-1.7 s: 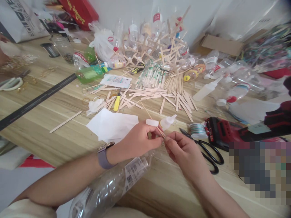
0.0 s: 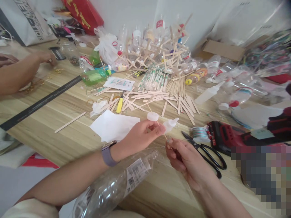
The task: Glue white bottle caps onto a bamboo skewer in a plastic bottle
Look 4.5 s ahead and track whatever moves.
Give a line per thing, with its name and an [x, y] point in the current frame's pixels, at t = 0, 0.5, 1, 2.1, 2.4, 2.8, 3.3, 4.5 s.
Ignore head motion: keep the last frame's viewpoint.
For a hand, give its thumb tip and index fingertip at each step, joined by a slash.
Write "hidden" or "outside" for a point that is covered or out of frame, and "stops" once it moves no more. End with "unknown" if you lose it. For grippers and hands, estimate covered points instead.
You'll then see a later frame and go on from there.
bamboo skewer with white bottle cap: [167, 141] [168, 143] [169, 146] [166, 151] [165, 150] [166, 148] [166, 145] [164, 145]
left hand: [167, 127]/[164, 134] [167, 143]/[166, 144] [171, 143]/[165, 145] [166, 138]/[166, 143] [166, 136]/[164, 144] [165, 137]/[163, 142] [162, 132]/[159, 137] [162, 131]/[154, 138]
right hand: [166, 141]/[172, 150] [165, 140]/[171, 151] [164, 140]/[170, 151] [162, 139]/[163, 150] [163, 139]/[162, 151] [173, 145]/[169, 125] [166, 141]/[166, 156] [161, 141]/[160, 129]

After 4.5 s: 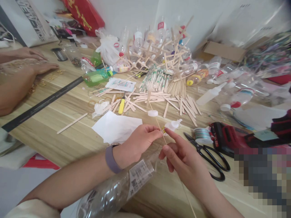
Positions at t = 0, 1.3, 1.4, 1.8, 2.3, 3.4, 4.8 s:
bamboo skewer with white bottle cap: [167, 147] [171, 148] [170, 148] [171, 148] stops
left hand: [165, 133]/[157, 140] [168, 138]/[167, 143] [168, 139]/[168, 143] [168, 140]/[166, 143] [169, 139]/[166, 141] [170, 136]/[169, 146] [168, 134]/[164, 141]
right hand: [164, 143]/[162, 130] [166, 133]/[166, 141] [165, 133]/[166, 142] [163, 134]/[167, 142] [165, 133]/[166, 141] [165, 136]/[169, 144] [165, 138]/[166, 143]

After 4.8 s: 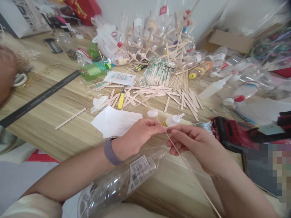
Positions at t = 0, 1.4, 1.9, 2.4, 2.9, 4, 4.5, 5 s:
left hand: [169, 129]/[166, 136] [169, 130]/[165, 136] [169, 130]/[165, 137] [168, 130]/[164, 137] [168, 130]/[165, 137] [167, 135]/[166, 137] stops
right hand: [167, 133]/[167, 138] [168, 135]/[172, 141] [164, 134]/[168, 140] [162, 133]/[166, 140] [164, 134]/[168, 143] [163, 135]/[169, 142] [162, 135]/[169, 142] [163, 136]/[171, 143]

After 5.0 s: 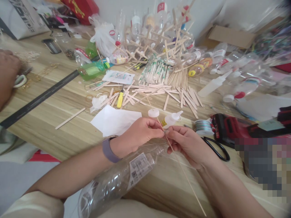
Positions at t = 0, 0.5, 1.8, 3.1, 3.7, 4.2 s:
bamboo skewer with white bottle cap: [170, 144] [170, 144] [170, 142] [165, 143] stops
left hand: [164, 134]/[163, 135] [163, 134]/[163, 136] [163, 129]/[161, 132] [162, 128]/[159, 133] [163, 129]/[160, 136] [162, 129]/[156, 134]
right hand: [162, 134]/[169, 141] [162, 132]/[167, 141] [163, 140]/[166, 151] [158, 136]/[161, 147] [165, 131]/[159, 134] [167, 131]/[159, 130]

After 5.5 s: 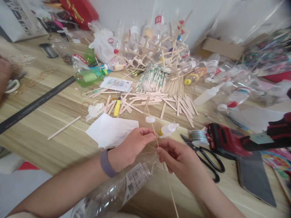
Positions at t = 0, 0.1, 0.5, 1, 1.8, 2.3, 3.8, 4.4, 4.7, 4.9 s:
left hand: [157, 139]/[154, 142] [156, 139]/[155, 142] [158, 140]/[155, 142] [160, 142]/[157, 144] [164, 147]/[159, 147] [163, 147]/[160, 147] [163, 145]/[159, 146] [162, 143]/[158, 146] [164, 145]/[159, 146] [166, 145]/[159, 145]
right hand: [157, 148]/[156, 154] [157, 148]/[156, 152] [162, 143]/[159, 141] [161, 138]/[159, 143] [158, 141]/[166, 150] [158, 140]/[165, 148] [158, 140]/[164, 148] [158, 139]/[163, 147] [158, 139]/[165, 147] [158, 139]/[164, 145]

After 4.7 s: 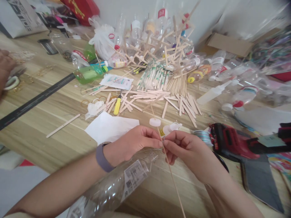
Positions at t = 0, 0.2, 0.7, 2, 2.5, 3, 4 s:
bamboo skewer with white bottle cap: [166, 154] [165, 154] [166, 154] [164, 154] [169, 152] [169, 152] [172, 158]
left hand: [165, 145]/[160, 146] [167, 146]/[160, 146] [167, 146]/[161, 146] [167, 138]/[158, 146] [165, 136]/[159, 146] [168, 138]/[164, 150] [177, 146]/[168, 161]
right hand: [160, 140]/[166, 148] [159, 140]/[165, 146] [160, 140]/[167, 144] [157, 145]/[162, 143] [157, 141]/[163, 142] [160, 141]/[165, 142] [165, 148]/[174, 149]

